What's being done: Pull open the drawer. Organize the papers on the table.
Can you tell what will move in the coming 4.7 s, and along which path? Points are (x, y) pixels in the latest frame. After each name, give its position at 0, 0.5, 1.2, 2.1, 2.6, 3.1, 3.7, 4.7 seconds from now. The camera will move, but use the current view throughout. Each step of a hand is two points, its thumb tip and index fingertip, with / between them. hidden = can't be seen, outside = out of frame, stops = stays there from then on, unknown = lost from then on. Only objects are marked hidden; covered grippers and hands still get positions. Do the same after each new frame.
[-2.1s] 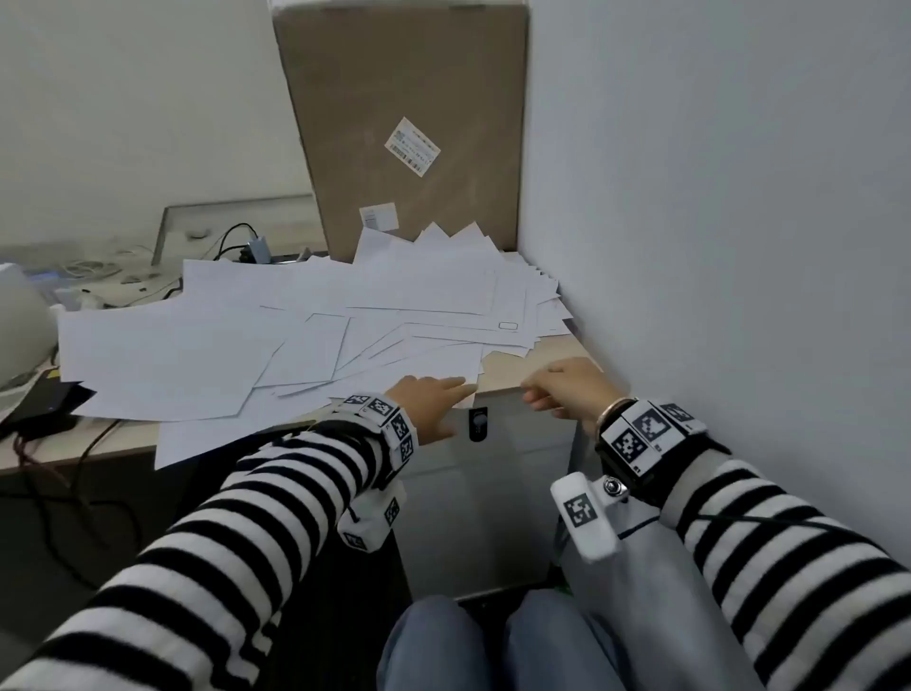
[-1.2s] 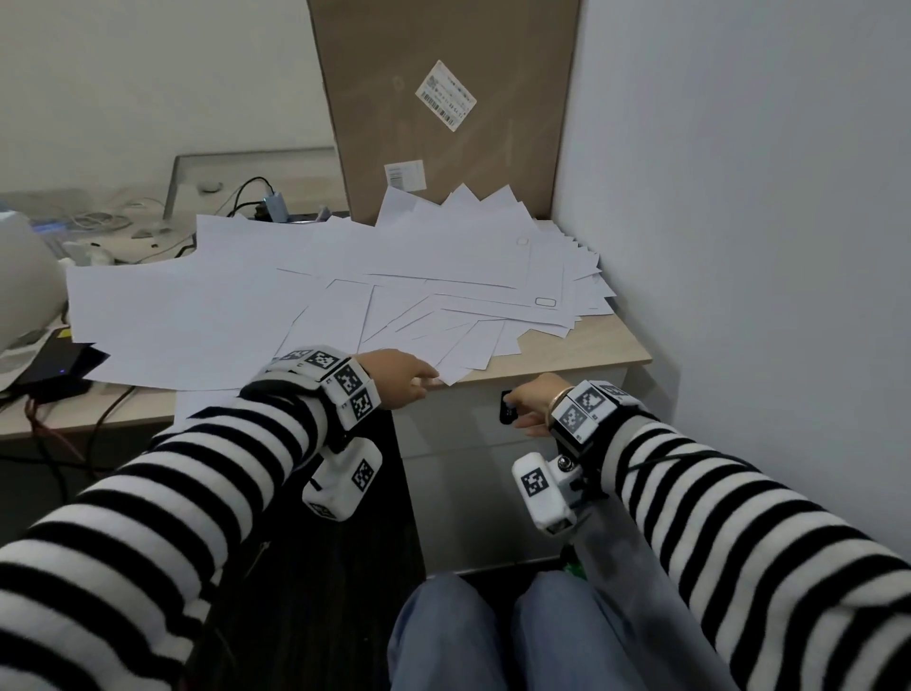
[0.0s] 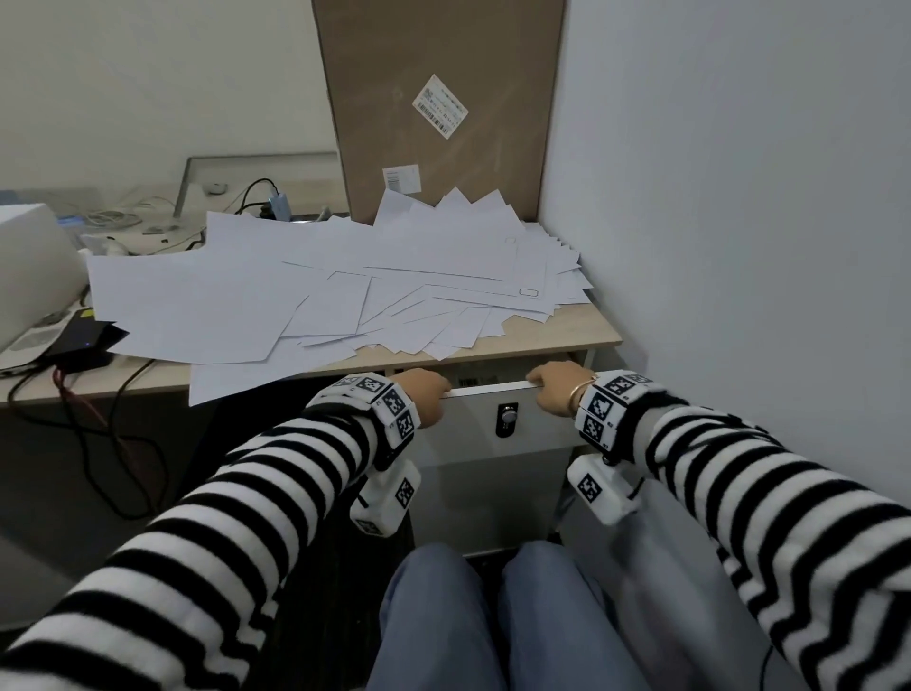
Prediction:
white drawer: (501, 416) (520, 457) (520, 484) stops
stack of white paper sheets: (481, 268) (481, 268) (481, 268) (473, 265) (476, 267) (465, 269) (464, 268) (448, 283)
spread of loose white paper sheets: (263, 292) (263, 292) (263, 292) (276, 272) (271, 285) (255, 267) (255, 257) (232, 256)
left hand: (434, 398)/(445, 389) (477, 451)/(469, 460) (383, 299)/(377, 291) (385, 286)/(388, 297) (329, 315)/(288, 310) (339, 305)/(309, 302) (421, 290)/(407, 274) (416, 314)/(402, 290)
right hand: (550, 395)/(531, 385) (570, 459)/(568, 460) (547, 294)/(546, 293) (477, 312)/(483, 306) (503, 310)/(526, 303) (427, 326)/(440, 324) (520, 280)/(535, 264) (518, 291)/(534, 292)

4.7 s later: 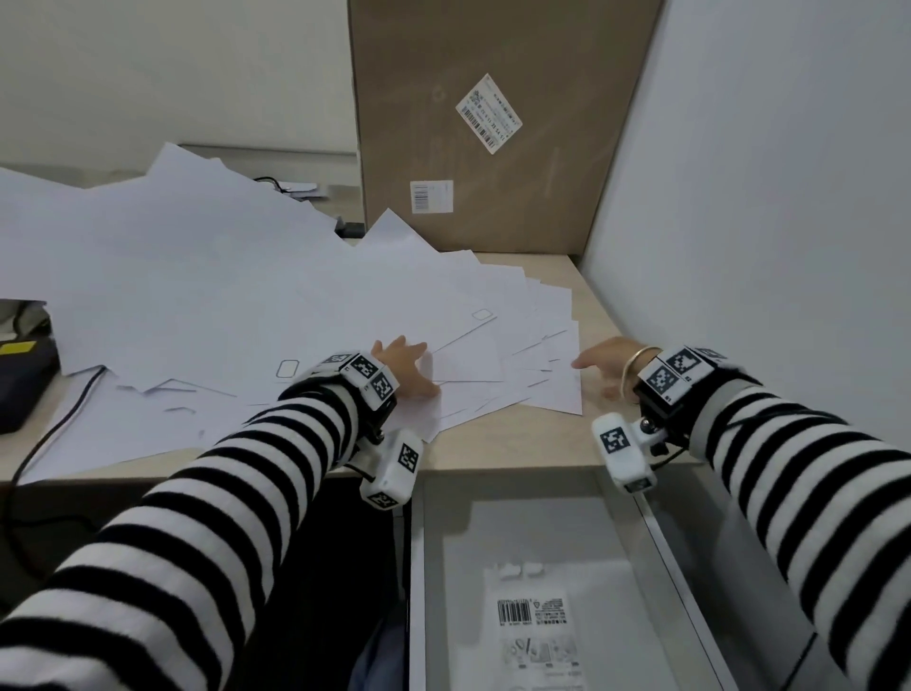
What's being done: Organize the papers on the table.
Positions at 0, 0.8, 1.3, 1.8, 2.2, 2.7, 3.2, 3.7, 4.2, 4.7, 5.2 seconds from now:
stack of white paper sheets: (477, 339) (478, 334) (484, 317) (460, 302) (466, 312) (480, 278) (493, 324) (497, 332) (513, 313) (519, 319) (518, 319)
spread of loose white paper sheets: (199, 299) (207, 296) (207, 296) (201, 293) (199, 296) (199, 300) (214, 310) (203, 315) (231, 316) (213, 316) (243, 320)
left hand: (435, 385)/(421, 346) (468, 380)/(460, 344) (482, 382)/(471, 361) (435, 335)/(441, 340) (477, 374)/(463, 350) (458, 364)/(442, 343) (476, 403)/(467, 348) (413, 370)/(420, 362) (537, 376)/(526, 348) (470, 365)/(448, 353) (523, 367)/(524, 354)
right hand: (570, 370)/(587, 369) (532, 361)/(545, 350) (538, 345)/(546, 335) (549, 304)/(540, 331) (506, 351)/(501, 344) (551, 306)/(537, 292) (561, 318)/(548, 326) (569, 349)/(560, 341) (572, 339)/(566, 340) (589, 317)/(583, 319) (576, 319)/(575, 322)

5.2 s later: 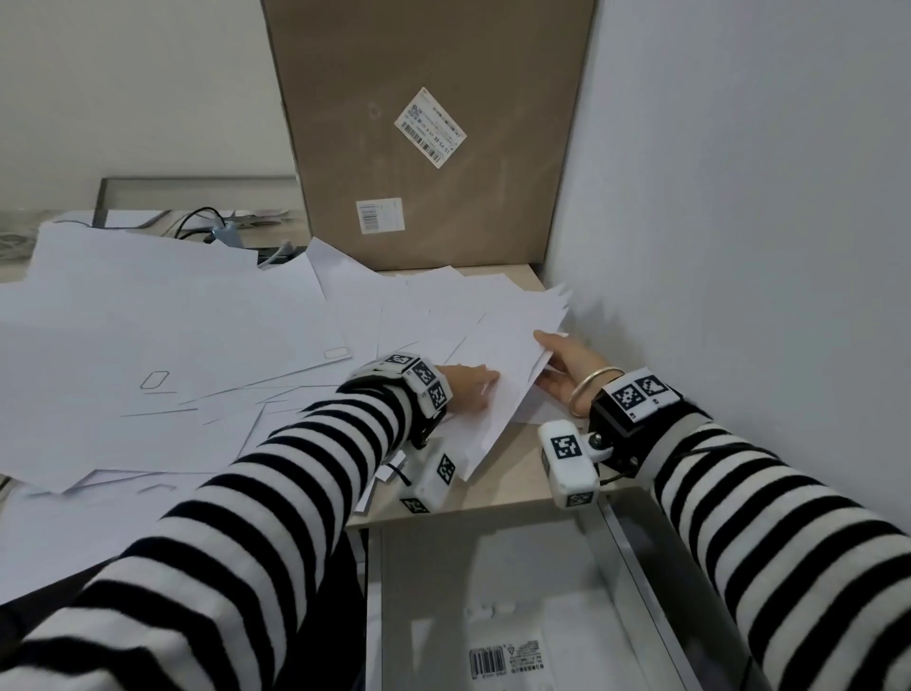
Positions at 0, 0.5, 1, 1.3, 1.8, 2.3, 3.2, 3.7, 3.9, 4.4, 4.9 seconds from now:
stack of white paper sheets: (470, 342) (483, 343) (518, 284) (574, 248) (568, 233) (485, 299) (469, 349) (485, 337) (471, 340) (452, 354) (444, 376)
spread of loose white paper sheets: (164, 370) (120, 371) stops
left hand: (478, 392)/(481, 377) (479, 388)/(479, 368) (434, 379)/(419, 369) (433, 349)/(422, 352) (378, 264)/(392, 307) (357, 326)/(346, 339) (353, 355)/(337, 349) (356, 387)/(354, 390) (391, 387)/(390, 387) (420, 389)/(411, 403) (348, 414)/(349, 412)
right hand: (530, 337)/(530, 340) (526, 363)/(541, 347) (590, 321)/(586, 312) (636, 299)/(641, 293) (633, 297)/(635, 287) (574, 342)/(574, 330) (560, 371)/(560, 361) (577, 367)/(575, 358) (548, 359)/(550, 347) (511, 382)/(509, 367) (537, 392)/(534, 388)

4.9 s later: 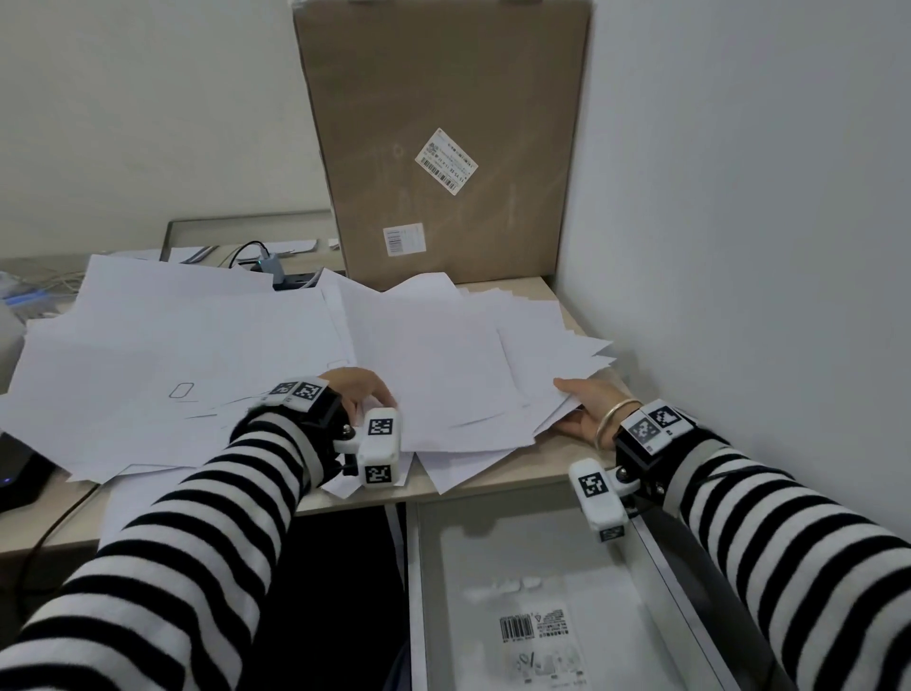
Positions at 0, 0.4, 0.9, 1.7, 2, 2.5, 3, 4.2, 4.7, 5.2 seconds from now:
stack of white paper sheets: (467, 373) (463, 372) (471, 369) (479, 327) (498, 307) (483, 313) (475, 334) (448, 370) (431, 353) (469, 344)
left hand: (385, 408)/(386, 406) (356, 405)/(352, 389) (365, 404)/(368, 390) (334, 392)/(325, 383) (339, 398)/(332, 391) (341, 389)/(344, 384) (374, 388)/(374, 384) (414, 397)/(414, 394) (382, 390)/(383, 363) (411, 354)/(413, 342)
right hand: (551, 385)/(548, 382) (580, 386)/(581, 375) (604, 372)/(599, 374) (578, 365)/(580, 366) (610, 338)/(610, 336) (578, 350)/(576, 344) (565, 375)/(566, 371) (504, 401)/(502, 399) (552, 369)/(567, 368) (543, 366)/(540, 357)

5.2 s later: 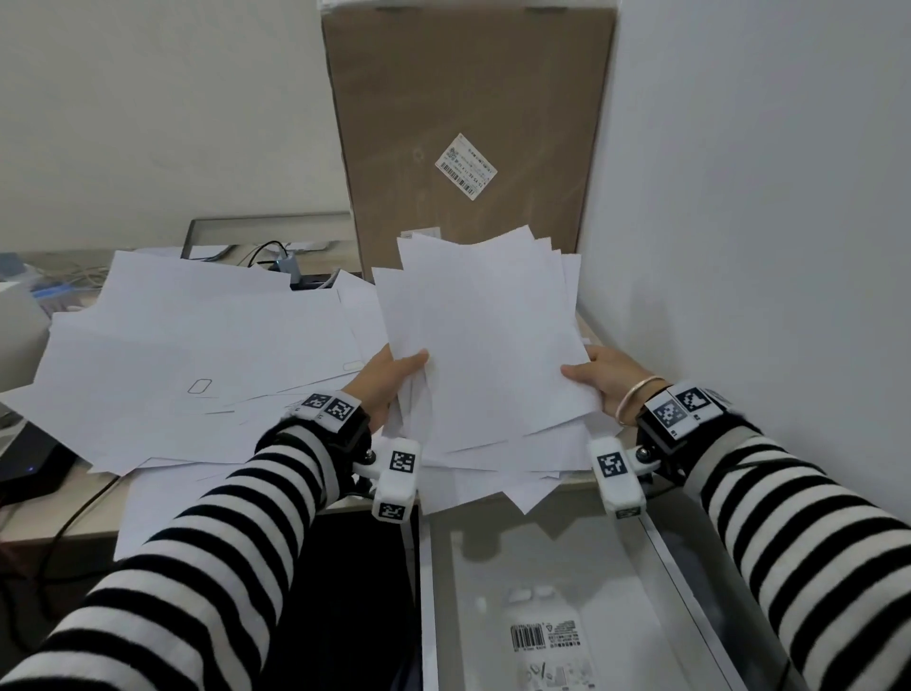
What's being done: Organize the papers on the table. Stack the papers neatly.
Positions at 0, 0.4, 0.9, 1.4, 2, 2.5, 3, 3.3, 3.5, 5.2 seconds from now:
stack of white paper sheets: (487, 349) (510, 268) (503, 285) (504, 286) (500, 283) (496, 291) (499, 294) (497, 296) (497, 297) (646, 356)
spread of loose white paper sheets: (202, 373) (202, 373) (202, 373) (202, 373) (202, 373) (202, 373) (202, 373) (202, 373) (202, 373) (295, 382)
left hand: (429, 358)/(431, 345) (443, 310)/(436, 298) (454, 301)/(443, 289) (462, 331)/(454, 328) (473, 344)/(462, 337) (465, 340)/(450, 330) (461, 318)/(454, 309) (452, 323)/(447, 317) (460, 345)/(448, 344) (543, 365)/(553, 350)
right hand: (561, 373)/(557, 364) (550, 320)/(554, 310) (548, 302)/(558, 304) (536, 308)/(550, 314) (531, 330)/(533, 328) (544, 348)/(543, 335) (529, 339)/(536, 324) (533, 346)/(535, 328) (543, 369)/(539, 363) (707, 384)/(699, 388)

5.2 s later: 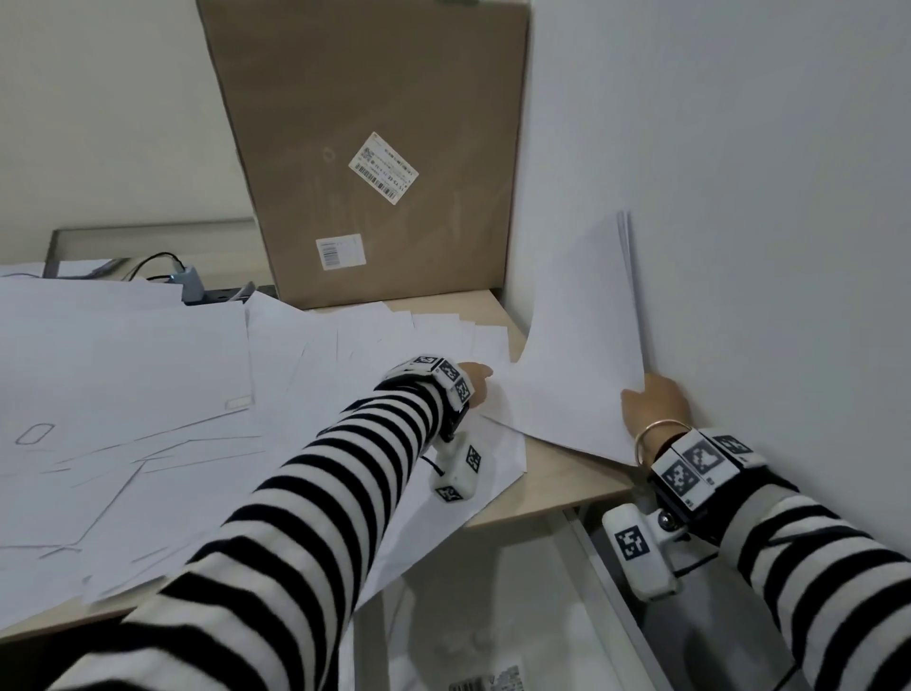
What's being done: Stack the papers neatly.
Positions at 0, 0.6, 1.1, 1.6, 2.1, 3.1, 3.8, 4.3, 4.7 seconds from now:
stack of white paper sheets: (581, 363) (576, 367) (558, 330) (516, 330) (525, 363) (515, 367) stops
spread of loose white paper sheets: (178, 427) (168, 429) (160, 431) (167, 427) (167, 427) (64, 427) (82, 418) (95, 420) (63, 425)
right hand: (639, 393)/(632, 396) (633, 401)/(630, 402) (605, 381)/(603, 382) (587, 359)/(591, 342) (536, 423)/(535, 406) (410, 459)/(430, 454) (463, 401)/(462, 387) (475, 420)/(481, 401) (466, 423)/(475, 404)

